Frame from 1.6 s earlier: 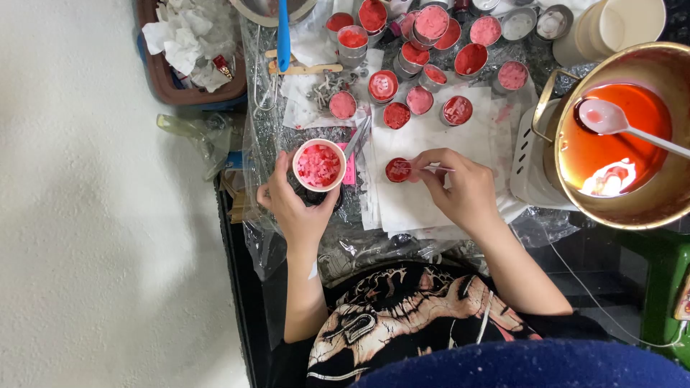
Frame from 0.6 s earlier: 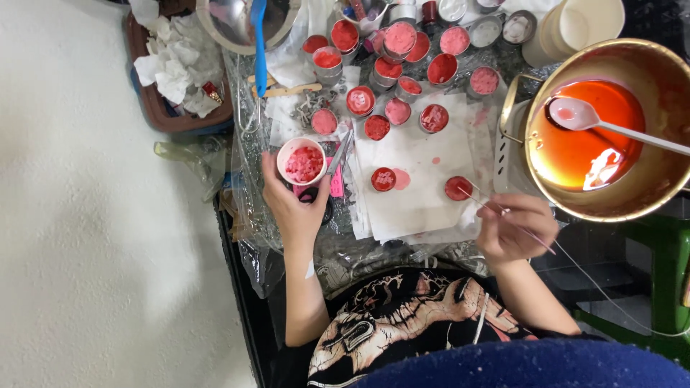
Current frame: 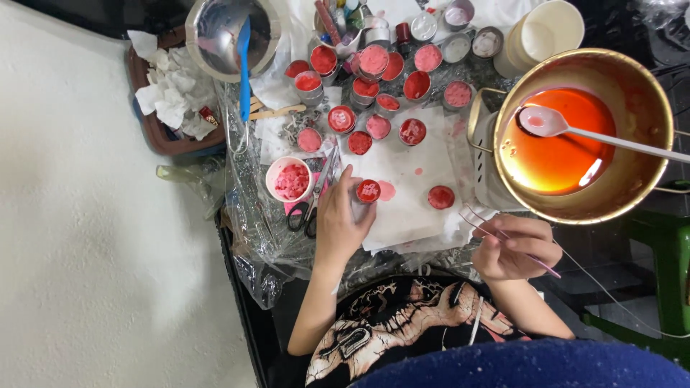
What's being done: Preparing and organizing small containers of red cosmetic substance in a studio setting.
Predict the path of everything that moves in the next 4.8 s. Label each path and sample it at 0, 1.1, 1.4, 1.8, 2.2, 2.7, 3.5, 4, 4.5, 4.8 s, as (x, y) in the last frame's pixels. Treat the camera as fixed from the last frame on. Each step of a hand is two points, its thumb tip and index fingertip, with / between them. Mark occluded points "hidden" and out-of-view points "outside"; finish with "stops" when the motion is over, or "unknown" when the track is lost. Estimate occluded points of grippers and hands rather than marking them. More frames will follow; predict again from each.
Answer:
pink tweezers: (509, 241) (507, 240) (505, 239) (505, 236) (481, 231) (472, 232) (387, 202) stops
small metal tin of red substance: (368, 191) (438, 166) stops
small metal tin of red substance: (387, 105) (387, 105) (387, 105) (389, 108) (390, 196) (389, 213) (355, 203) (384, 190) (399, 187) (409, 187)
long white plastic spoon: (604, 138) (604, 138) (604, 138) (604, 138) (604, 138) (604, 138) (604, 138) (602, 153) (613, 192) (583, 205)
left hand: (374, 203)/(349, 167) (379, 148)/(355, 138) (384, 151)/(360, 132) (384, 131)/(392, 114) (387, 215)/(387, 208) (389, 230)/(387, 226) (366, 217)/(346, 188) (404, 215)/(394, 175) (419, 211)/(419, 168) (434, 215)/(428, 163)
right hand: (489, 235)/(517, 237) (485, 231)/(513, 235) (480, 230)/(507, 234) (479, 229)/(501, 233) (459, 225)/(476, 227) (454, 226)/(470, 227) (587, 253)/(602, 255) (687, 199)/outside outside outside/(669, 219)

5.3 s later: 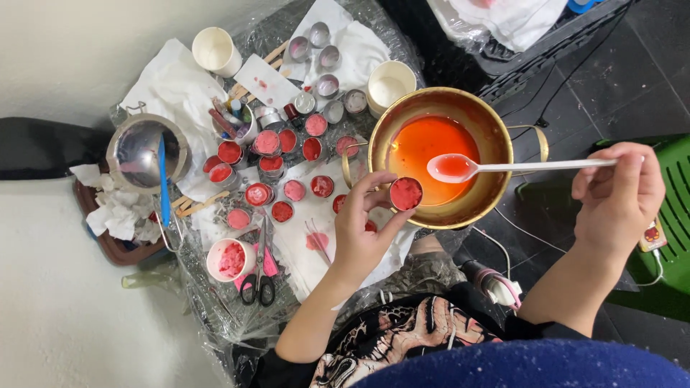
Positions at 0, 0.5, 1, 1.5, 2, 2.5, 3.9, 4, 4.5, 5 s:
small metal tin of red substance: (405, 194) (417, 193) (416, 194) (414, 193) (401, 187) (408, 185) (404, 191) (402, 189) (363, 211) (315, 250)
long white plastic spoon: (533, 166) (535, 170) (535, 178) (536, 147) (507, 160) (530, 163) (525, 170) (523, 167) (503, 143) (493, 130)
left hand: (413, 212)/(385, 173) (421, 210)/(395, 167) (421, 211)/(395, 168) (420, 214)/(394, 168) (407, 204)/(378, 161) (413, 201)/(388, 160) (411, 207)/(385, 161) (410, 206)/(384, 162) (373, 227)/(338, 189) (327, 262)/(296, 241)
right hand: (635, 156)/(607, 168) (645, 157)/(613, 173) (675, 192)/(628, 191) (623, 155)/(600, 162) (590, 152)/(570, 159) (643, 147)/(614, 159) (644, 165)/(611, 173) (641, 163)/(609, 171) (590, 147)/(571, 152) (567, 132)/(558, 134)

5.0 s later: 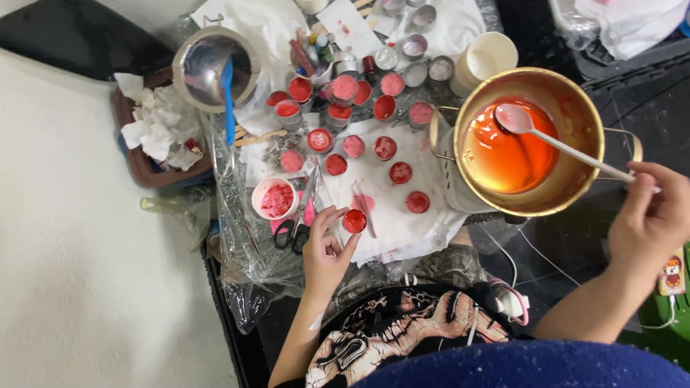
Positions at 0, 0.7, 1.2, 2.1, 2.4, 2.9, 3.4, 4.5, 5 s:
paper cup of pink and red pieces: (274, 198) (274, 198) (274, 198) (260, 207) (278, 211) (315, 214) (321, 216) (330, 219) (331, 220)
pink tweezers: (365, 211) (365, 211) (365, 211) (359, 206) (386, 209) (388, 208) (362, 219) (354, 209) (347, 217)
long white plastic spoon: (576, 153) (553, 134) stops
left hand: (357, 237)/(331, 208) (352, 249)/(321, 219) (295, 217)/(230, 201) (290, 219)/(229, 207) (308, 224)/(248, 209) (336, 235)/(288, 207) (338, 236)/(294, 206) (349, 241)/(307, 210) (350, 240)/(308, 210)
right hand: (643, 176)/(631, 175) (413, 235)/(403, 228) (389, 234)/(367, 227) (392, 230)/(368, 222) (396, 225)/(396, 224) (405, 221)/(411, 219) (382, 222)/(379, 217) (368, 209)/(366, 202) (358, 225)/(352, 221)

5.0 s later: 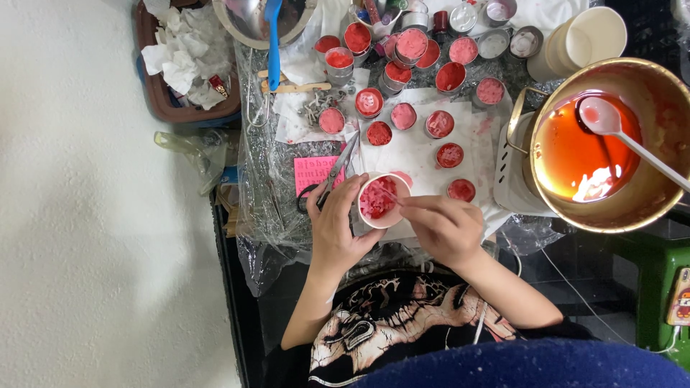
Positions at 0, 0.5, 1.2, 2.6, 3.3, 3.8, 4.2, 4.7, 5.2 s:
paper cup of pink and red pieces: (384, 200) (364, 195) (313, 176) (310, 175) (335, 186) (370, 203) stops
pink tweezers: (401, 202) (427, 187) (415, 187) (415, 189) (429, 188) (390, 196) (395, 191) (400, 199) (407, 205)
left hand: (387, 222)/(356, 183) (374, 221)/(336, 178) (330, 194)/(279, 166) (329, 195)/(280, 165) (348, 207)/(305, 177) (375, 219)/(339, 186) stops
right hand: (405, 209)/(404, 205) (438, 183)/(441, 177) (416, 184)/(419, 181) (417, 189)/(415, 185) (440, 187)/(443, 180) (396, 202)/(401, 199) (403, 193)/(406, 188) (424, 194)/(423, 196) (415, 209)/(418, 210)

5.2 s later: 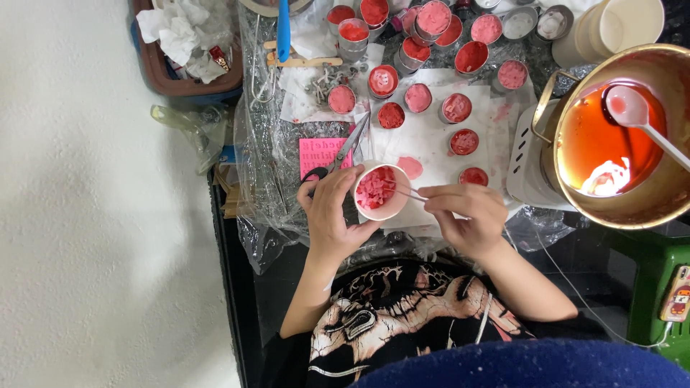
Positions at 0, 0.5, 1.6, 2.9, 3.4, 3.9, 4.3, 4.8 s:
paper cup of pink and red pieces: (381, 192) (385, 195) (326, 172) (303, 154) (358, 177) (378, 190) (391, 197) (394, 198)
pink tweezers: (418, 195) (423, 183) (423, 187) (450, 185) (452, 192) (443, 206) (424, 194) (427, 188)
left hand: (385, 211)/(352, 173) (385, 211)/(359, 179) (338, 192)/(295, 160) (327, 174)/(266, 145) (368, 198)/(326, 162) (378, 207)/(347, 174) (386, 210)/(362, 185) (388, 206)/(365, 189)
right hand: (427, 200)/(430, 201) (418, 185)/(424, 174) (421, 187)/(424, 181) (455, 185)/(464, 180) (457, 192)/(467, 189) (450, 204)/(461, 207) (421, 191)/(434, 188) (426, 181)/(437, 179)

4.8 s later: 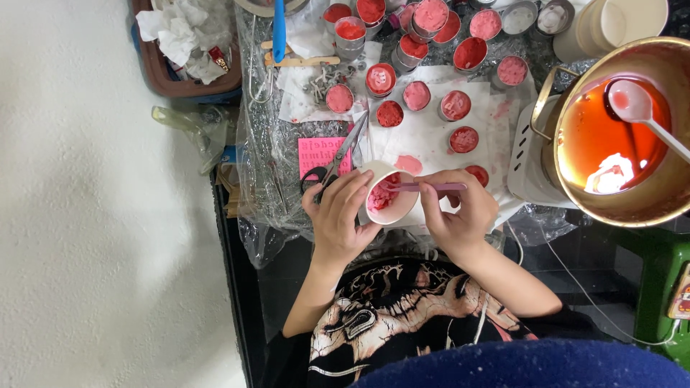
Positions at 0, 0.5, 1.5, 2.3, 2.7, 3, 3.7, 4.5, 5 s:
paper cup of pink and red pieces: (390, 196) (392, 197) (316, 154) stops
pink tweezers: (425, 186) (429, 182) (443, 181) (437, 190) (436, 220) (430, 225) (426, 229) (420, 193) (409, 182)
left hand: (386, 205)/(361, 187) (389, 203)/(366, 186) (351, 179)/(278, 146) (398, 225)/(398, 207) (390, 203)/(377, 201) (387, 201)/(378, 197) (388, 201)/(375, 201) (370, 198)/(352, 186) (369, 198)/(356, 188)
right hand: (424, 180)/(435, 178) (428, 175)/(439, 171) (457, 167)/(455, 164) (449, 174)/(447, 173) (450, 215)/(462, 213) (433, 218)/(445, 220) (422, 221)/(429, 226) (428, 190)/(438, 192) (413, 181)/(418, 179)

